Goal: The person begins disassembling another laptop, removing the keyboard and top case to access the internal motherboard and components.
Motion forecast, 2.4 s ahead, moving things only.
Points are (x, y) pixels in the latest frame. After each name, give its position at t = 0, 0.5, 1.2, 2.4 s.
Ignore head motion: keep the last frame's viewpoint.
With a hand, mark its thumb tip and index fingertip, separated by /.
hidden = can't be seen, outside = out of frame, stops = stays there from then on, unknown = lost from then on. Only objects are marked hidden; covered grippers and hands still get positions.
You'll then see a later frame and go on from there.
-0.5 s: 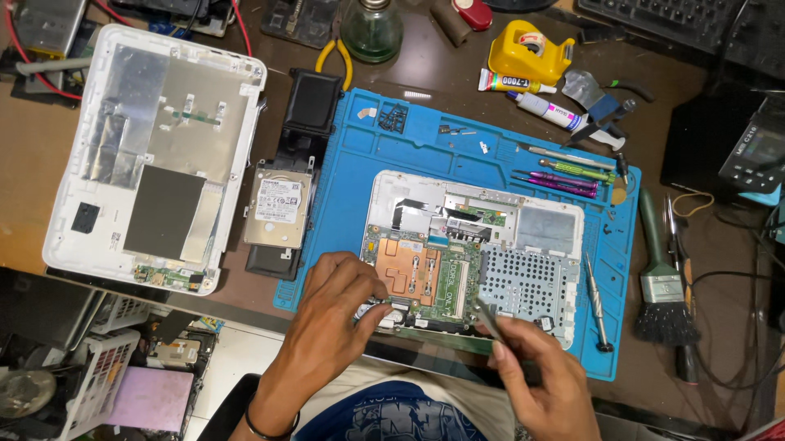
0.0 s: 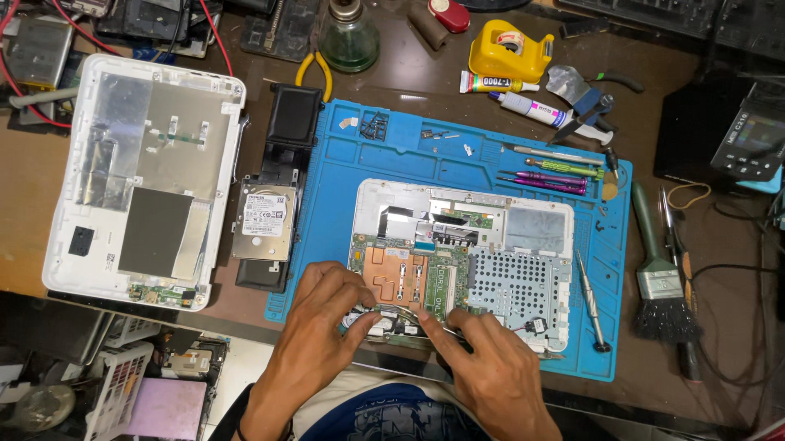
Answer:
left hand: (379, 321)/(373, 311) (377, 320)/(378, 296) (377, 324)/(379, 283) (377, 325)/(378, 286)

